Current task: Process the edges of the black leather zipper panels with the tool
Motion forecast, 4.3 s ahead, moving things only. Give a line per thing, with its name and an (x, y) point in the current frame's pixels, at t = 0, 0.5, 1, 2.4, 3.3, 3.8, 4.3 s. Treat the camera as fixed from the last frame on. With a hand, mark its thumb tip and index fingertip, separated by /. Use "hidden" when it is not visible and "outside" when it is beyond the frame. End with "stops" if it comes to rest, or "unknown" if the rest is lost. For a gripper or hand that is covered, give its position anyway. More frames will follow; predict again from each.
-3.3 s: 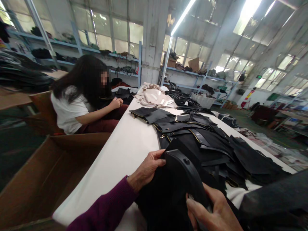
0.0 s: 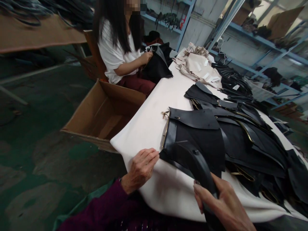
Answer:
black handheld edge tool: (196, 167) (189, 163) (179, 161) hidden hidden (186, 143) (198, 145)
black leather zipper panel: (195, 138) (196, 138) (195, 140) (203, 152) (193, 150) (198, 144) (204, 147)
left hand: (153, 161)/(162, 158) (153, 162)/(163, 158) (152, 162)/(161, 158) (181, 153)/(181, 156) (173, 124)/(172, 127) stops
right hand: (192, 184)/(198, 196) (184, 169)/(188, 179) (177, 172)/(182, 179) unknown

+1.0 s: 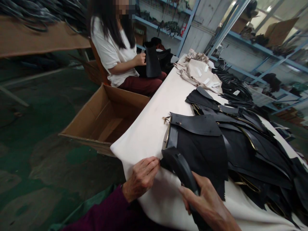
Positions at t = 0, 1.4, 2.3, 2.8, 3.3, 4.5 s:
black handheld edge tool: (182, 171) hidden hidden (189, 151) (201, 154) (251, 166)
black leather zipper panel: (198, 148) (206, 161) (195, 158) (201, 152) (207, 155) (196, 162)
left hand: (154, 170)/(163, 166) (183, 162)/(183, 165) (175, 130)/(173, 133) (173, 132)/(174, 133) (174, 132)/(174, 132) (206, 131)/(206, 131)

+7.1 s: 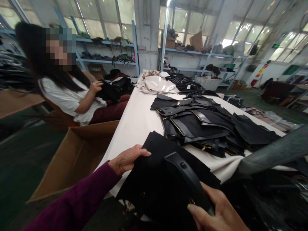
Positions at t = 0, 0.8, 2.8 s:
black handheld edge tool: (188, 180) (198, 188) (189, 177)
black leather zipper panel: (161, 183) (174, 195) (135, 148)
left hand: (152, 156)/(151, 156) (155, 174)/(155, 170) (147, 163)/(148, 160)
right hand: (193, 205)/(195, 208) (198, 206)/(208, 220) (188, 195)/(198, 214)

